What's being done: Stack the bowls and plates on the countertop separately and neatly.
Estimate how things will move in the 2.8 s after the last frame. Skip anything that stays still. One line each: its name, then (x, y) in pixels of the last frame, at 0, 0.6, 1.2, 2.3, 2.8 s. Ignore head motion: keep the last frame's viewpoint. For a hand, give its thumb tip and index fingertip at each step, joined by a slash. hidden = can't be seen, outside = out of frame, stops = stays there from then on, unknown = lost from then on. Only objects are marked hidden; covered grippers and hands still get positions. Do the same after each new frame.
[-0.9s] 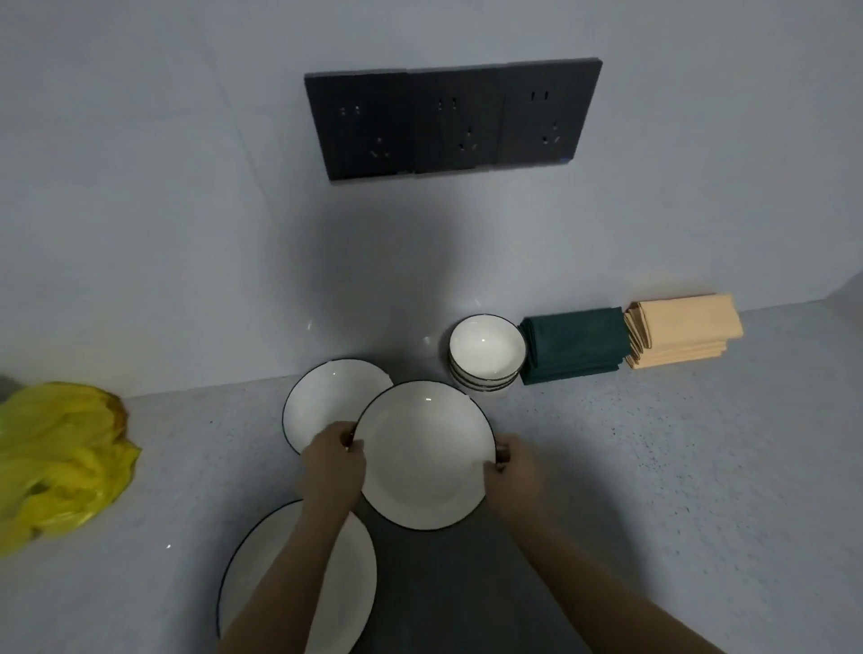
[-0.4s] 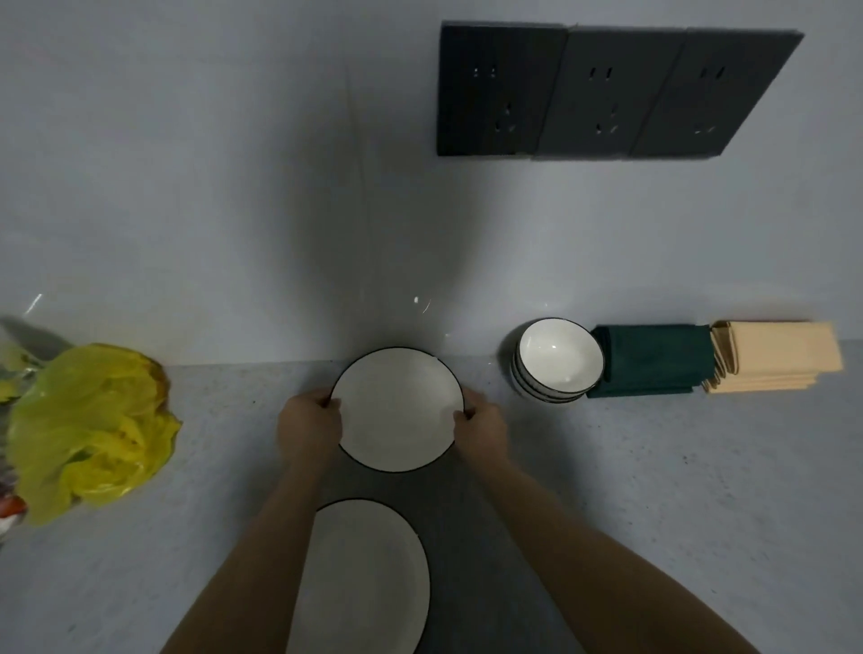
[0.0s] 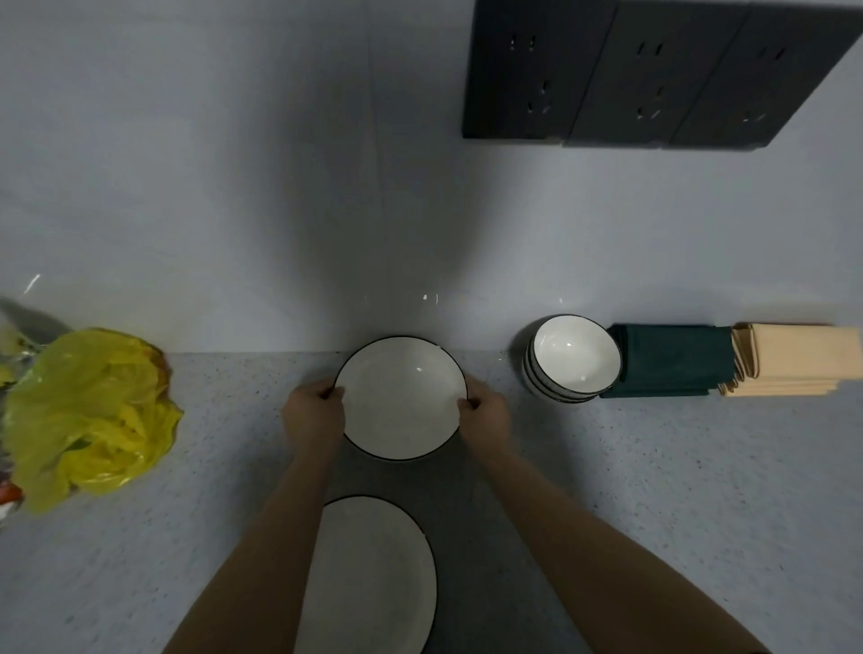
white plate with black rim: (360, 588) (356, 601) (392, 442) (400, 392) (436, 394)
left hand: (339, 386)/(335, 381) (294, 539)/(299, 514) (326, 395)/(326, 406) (331, 372)/(340, 369) (367, 377)/(377, 376)
right hand: (464, 404)/(455, 378) (424, 550)/(422, 538) (460, 405)/(459, 419) (464, 370)/(459, 376) (508, 402)/(487, 417)

